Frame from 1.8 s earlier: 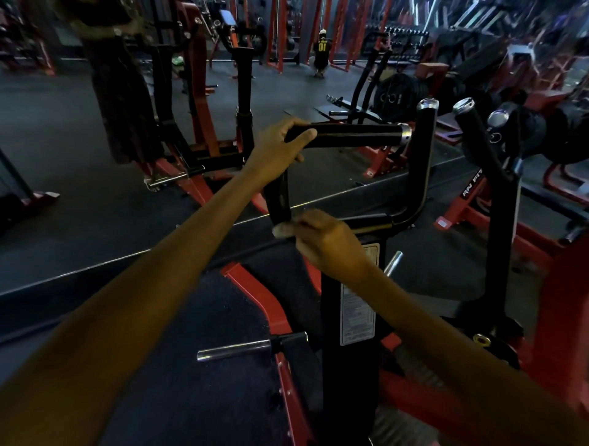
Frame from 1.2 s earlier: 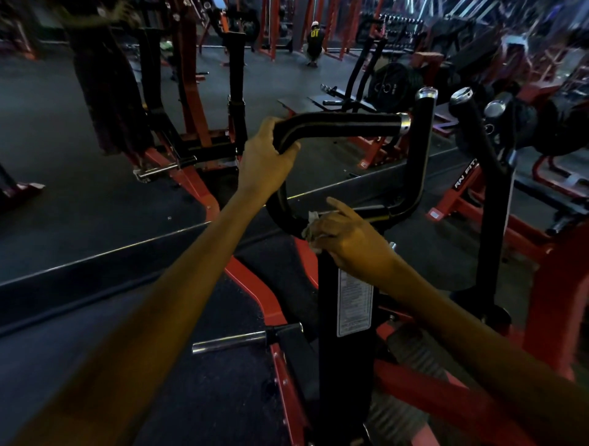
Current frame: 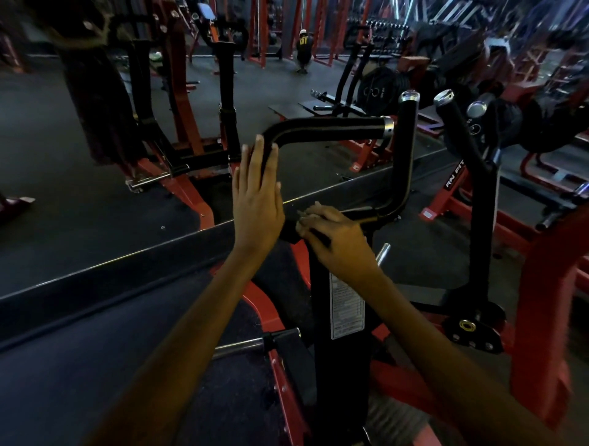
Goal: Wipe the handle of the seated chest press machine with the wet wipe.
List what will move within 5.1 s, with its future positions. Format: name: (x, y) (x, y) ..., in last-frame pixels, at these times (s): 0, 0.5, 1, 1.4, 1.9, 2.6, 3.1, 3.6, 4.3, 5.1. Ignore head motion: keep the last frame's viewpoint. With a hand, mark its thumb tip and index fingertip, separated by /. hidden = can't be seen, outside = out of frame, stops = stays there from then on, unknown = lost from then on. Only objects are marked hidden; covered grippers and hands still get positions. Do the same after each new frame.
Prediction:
crumpled white wet wipe: (303, 223) (344, 222) (382, 205) (386, 206) (386, 204) (386, 217) (383, 211) (427, 249) outside outside
left hand: (273, 183)/(270, 146) (327, 227)/(304, 213) (328, 234)/(301, 214) (334, 233)/(304, 218) (365, 235)/(338, 212) (370, 224)/(339, 206) (368, 228)/(340, 205) (424, 266)/(416, 218) outside outside
right hand: (302, 232)/(300, 227) (354, 226)/(350, 219) (385, 203)/(382, 201) (386, 201)/(387, 211) (392, 214)/(391, 209) (389, 218)/(388, 219) (387, 220)/(386, 211) (437, 259)/(436, 257) outside outside

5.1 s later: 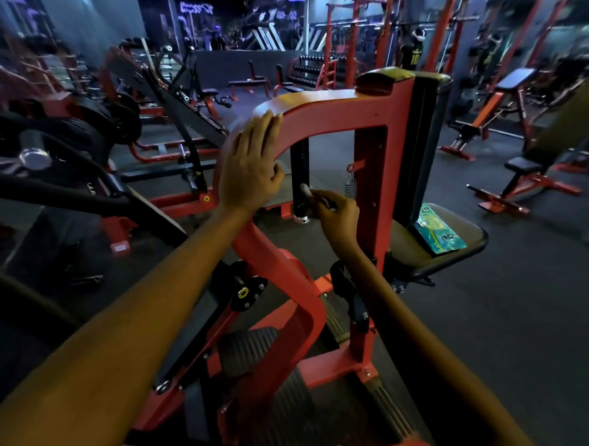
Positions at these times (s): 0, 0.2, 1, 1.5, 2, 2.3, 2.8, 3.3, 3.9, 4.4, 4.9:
crumpled white wet wipe: (306, 192) (319, 179) (306, 150) (299, 181) (298, 186) (305, 149) (310, 145) (311, 153) (304, 176) (299, 184) (291, 184)
left hand: (272, 163)/(269, 117) (264, 160)/(260, 117) (266, 166)/(254, 123) (270, 165)/(255, 124) (271, 164)/(255, 124) (274, 163)/(255, 123) (275, 162)/(256, 122) (274, 159)/(256, 122) (274, 161)/(256, 123) (274, 162)/(256, 124) (271, 146)/(257, 122)
right hand: (314, 199)/(313, 192) (325, 185)/(326, 178) (312, 168)/(309, 150) (305, 192)/(303, 177) (305, 191)/(303, 178) (306, 165)/(309, 147) (309, 157)/(311, 148) (316, 167)/(318, 153) (305, 190)/(307, 177) (297, 197)/(297, 187) (298, 193)/(295, 181)

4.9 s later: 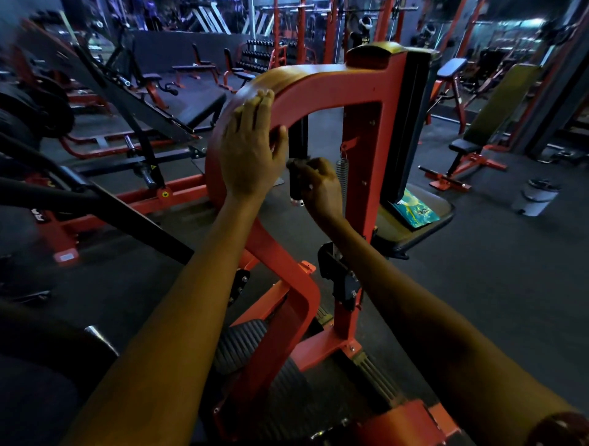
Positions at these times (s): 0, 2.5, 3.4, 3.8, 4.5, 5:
crumpled white wet wipe: (293, 165) (295, 163) (307, 211) (302, 206) (291, 209) (303, 207)
right hand: (301, 174)/(296, 162) (299, 177)/(295, 162) (306, 215)/(304, 215) (306, 207)/(300, 204) (300, 213)/(290, 204) (306, 214)/(296, 208)

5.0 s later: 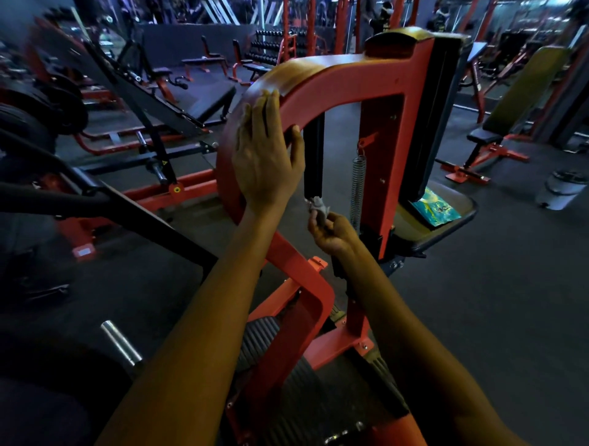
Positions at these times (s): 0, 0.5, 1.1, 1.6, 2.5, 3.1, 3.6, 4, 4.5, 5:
crumpled white wet wipe: (318, 208) (314, 212) (319, 173) (311, 194) (323, 117) (311, 194) (311, 168) (323, 126) (314, 157) (306, 191)
right hand: (321, 214)/(311, 209) (317, 213)/(317, 212) (325, 184)/(326, 176) (317, 199)/(312, 187) (320, 130)/(324, 115) (319, 197)/(315, 188) (309, 178)/(303, 170) (320, 137)/(316, 126) (318, 167)/(313, 155) (311, 195)/(309, 179)

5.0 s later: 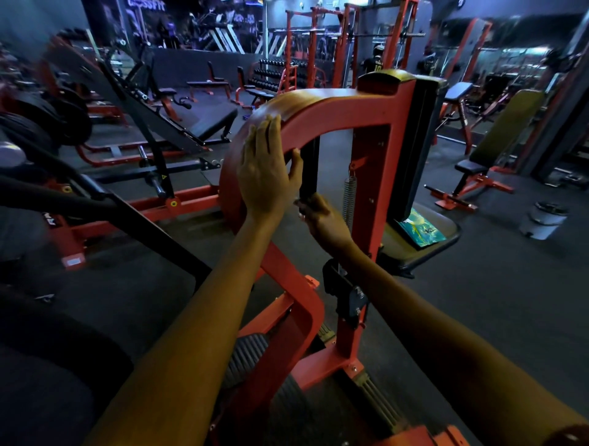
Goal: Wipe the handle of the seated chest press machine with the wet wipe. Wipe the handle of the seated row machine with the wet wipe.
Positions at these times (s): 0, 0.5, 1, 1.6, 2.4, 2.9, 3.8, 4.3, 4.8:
crumpled white wet wipe: (300, 205) (324, 142) (319, 201) (327, 218) (538, 331) outside outside outside (521, 243)
left hand: (291, 146)/(270, 119) (291, 146)/(270, 117) (292, 146)/(271, 120) (278, 162)/(268, 121) (463, 338)/(455, 301) outside/(587, 406) outside outside/(575, 306) (510, 255)/(498, 255)
right hand: (305, 209)/(303, 195) (327, 154)/(323, 142) (315, 205)/(314, 204) (335, 228)/(330, 221) (550, 338)/(542, 329) outside outside outside (527, 244)/(525, 245)

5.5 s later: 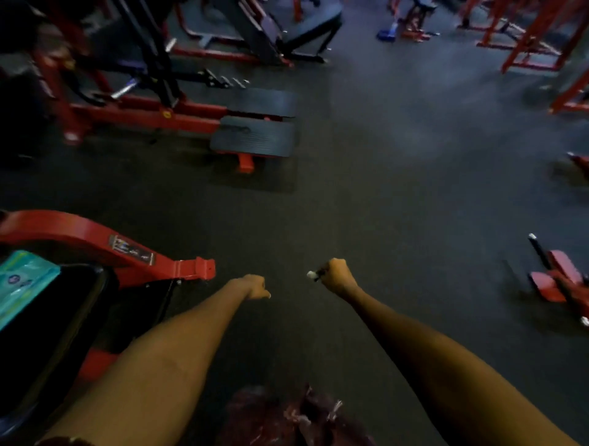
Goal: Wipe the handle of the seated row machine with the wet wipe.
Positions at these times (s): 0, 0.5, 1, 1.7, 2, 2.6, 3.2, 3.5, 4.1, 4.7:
crumpled white wet wipe: (313, 275) (253, 185) (207, 130) (90, 113) (13, 98) outside outside outside outside outside
left hand: (268, 290)/(260, 284) (225, 215)/(217, 220) (187, 143)/(185, 149) (90, 130)/(90, 138) (20, 116)/(21, 126) outside outside outside outside outside
right hand: (321, 272)/(318, 273) (255, 184)/(257, 186) (203, 128)/(206, 129) (92, 110)/(93, 113) (11, 96)/(15, 99) outside outside outside outside outside

